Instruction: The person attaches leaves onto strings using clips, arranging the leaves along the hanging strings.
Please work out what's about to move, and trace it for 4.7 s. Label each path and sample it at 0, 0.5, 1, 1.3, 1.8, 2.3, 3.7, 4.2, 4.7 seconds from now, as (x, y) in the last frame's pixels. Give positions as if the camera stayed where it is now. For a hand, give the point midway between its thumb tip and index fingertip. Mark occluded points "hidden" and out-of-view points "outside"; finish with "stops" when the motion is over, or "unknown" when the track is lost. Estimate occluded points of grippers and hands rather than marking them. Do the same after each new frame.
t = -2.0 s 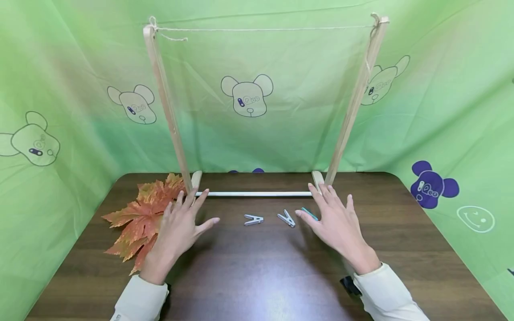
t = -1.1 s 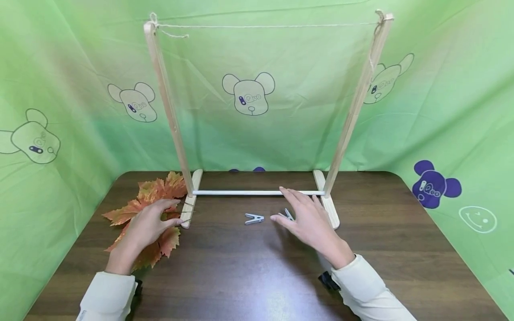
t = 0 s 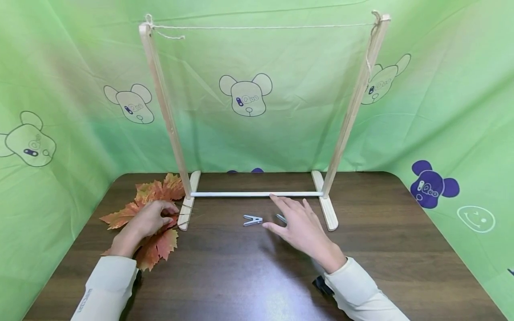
orange maple leaf: (128, 216) (128, 215) (129, 215) (126, 212) (122, 210) (115, 207) (123, 210) (138, 215) (148, 213)
pale gray-blue clothespin: (253, 220) (253, 220) (253, 220) (253, 220) (253, 220) (250, 220) (246, 217) (245, 203) (245, 191)
left hand: (189, 218) (187, 215) (187, 214) (186, 211) (182, 207) (177, 202) (187, 196) (192, 185) (201, 173)

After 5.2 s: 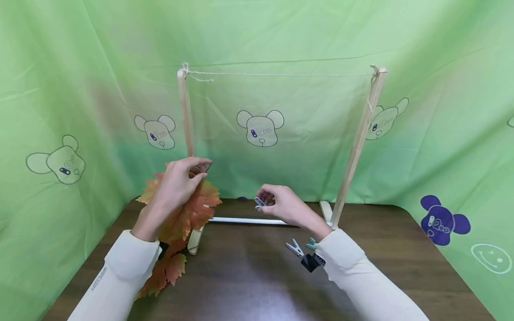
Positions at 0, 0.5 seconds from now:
orange maple leaf: (188, 207) (204, 188)
pale gray-blue clothespin: (259, 202) (261, 190)
left hand: (223, 168) (229, 144)
right hand: (271, 206) (272, 192)

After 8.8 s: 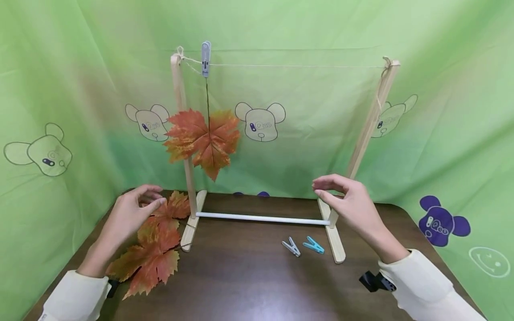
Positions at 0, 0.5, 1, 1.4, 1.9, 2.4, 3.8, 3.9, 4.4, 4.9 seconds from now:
orange maple leaf: (146, 262) (146, 262) (146, 262) (146, 262) (152, 268) (152, 269) (149, 266) (148, 265) (148, 262) (157, 256)
left hand: (178, 194) (197, 221) (204, 238) (205, 245) (203, 245) (204, 243) (199, 241) (199, 241) (197, 235) (208, 227)
right hand: (326, 187) (326, 210) (319, 222) (315, 227) (312, 229) (308, 233) (300, 240) stops

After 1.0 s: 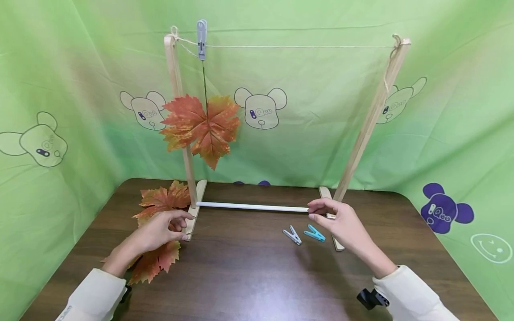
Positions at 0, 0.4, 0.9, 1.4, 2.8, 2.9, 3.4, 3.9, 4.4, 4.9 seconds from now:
orange maple leaf: (153, 257) (153, 257) (152, 258) (153, 259) (149, 257) (148, 255) (148, 252) (157, 246) (170, 237) (195, 227)
left hand: (205, 228) (206, 235) (204, 235) (205, 233) (200, 231) (199, 231) (197, 225) (208, 217) (221, 204) (235, 184)
right hand: (321, 212) (316, 217) (313, 218) (309, 223) (301, 230) (301, 231) stops

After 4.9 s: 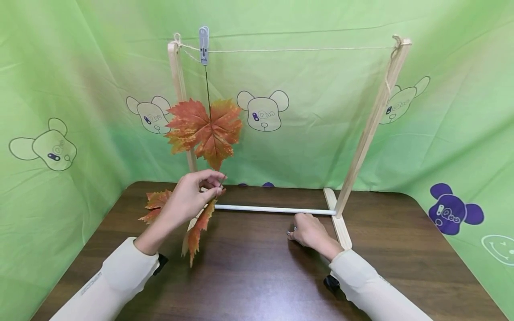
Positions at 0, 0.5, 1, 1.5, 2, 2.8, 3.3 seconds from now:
orange maple leaf: (198, 227) (227, 220) (242, 204) (248, 187) (253, 176) (262, 165) (262, 161)
pale gray-blue clothespin: (291, 234) (291, 230) (292, 220) (298, 201) (302, 183) (307, 169) (308, 160)
left hand: (238, 185) (257, 177) (267, 158) (269, 141) (275, 128) (283, 119) (283, 114)
right hand: (308, 235) (309, 231) (307, 222) (309, 202) (312, 185) (317, 171) (320, 161)

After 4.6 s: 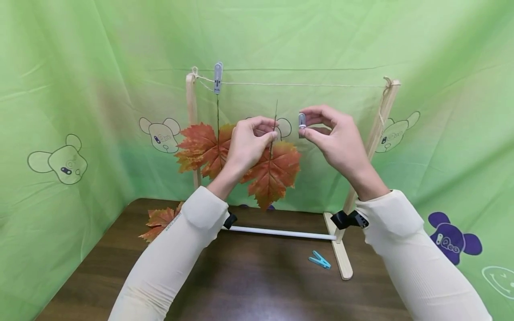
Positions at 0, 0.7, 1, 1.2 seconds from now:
pale gray-blue clothespin: (302, 124) (294, 99) (291, 95) (290, 91)
right hand: (313, 122) (304, 96) (302, 91) (301, 85)

